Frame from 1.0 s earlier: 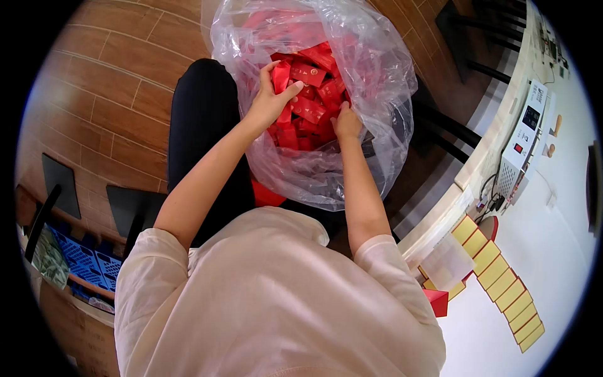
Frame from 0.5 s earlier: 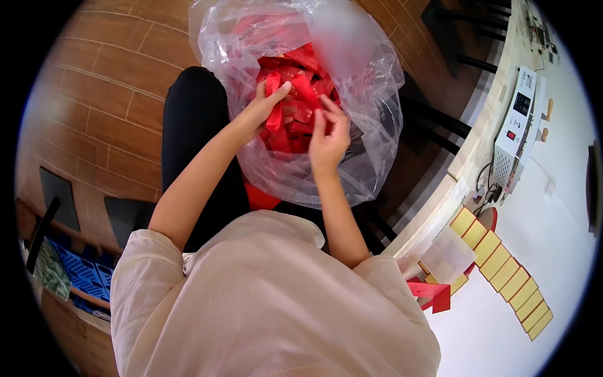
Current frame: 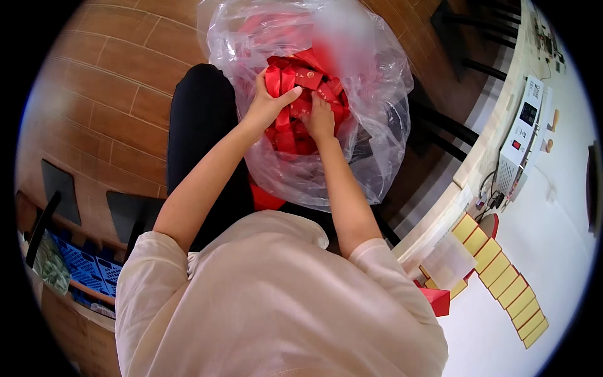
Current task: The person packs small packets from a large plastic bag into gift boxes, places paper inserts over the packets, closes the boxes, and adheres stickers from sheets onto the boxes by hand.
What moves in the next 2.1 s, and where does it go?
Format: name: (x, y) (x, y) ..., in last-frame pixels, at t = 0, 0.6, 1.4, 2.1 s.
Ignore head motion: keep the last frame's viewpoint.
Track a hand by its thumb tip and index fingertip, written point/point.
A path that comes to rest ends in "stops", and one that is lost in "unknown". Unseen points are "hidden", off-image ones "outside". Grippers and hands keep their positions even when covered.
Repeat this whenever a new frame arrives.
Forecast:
bunch of small red packets: (280, 92) (320, 137) (401, 339) (388, 311)
left hand: (298, 89)/(273, 72) (341, 136)/(328, 113) (400, 343)/(428, 324) (400, 311)/(406, 300)
right hand: (304, 110)/(315, 94) (364, 136)/(355, 129) (409, 339)/(423, 330) (405, 313)/(405, 300)

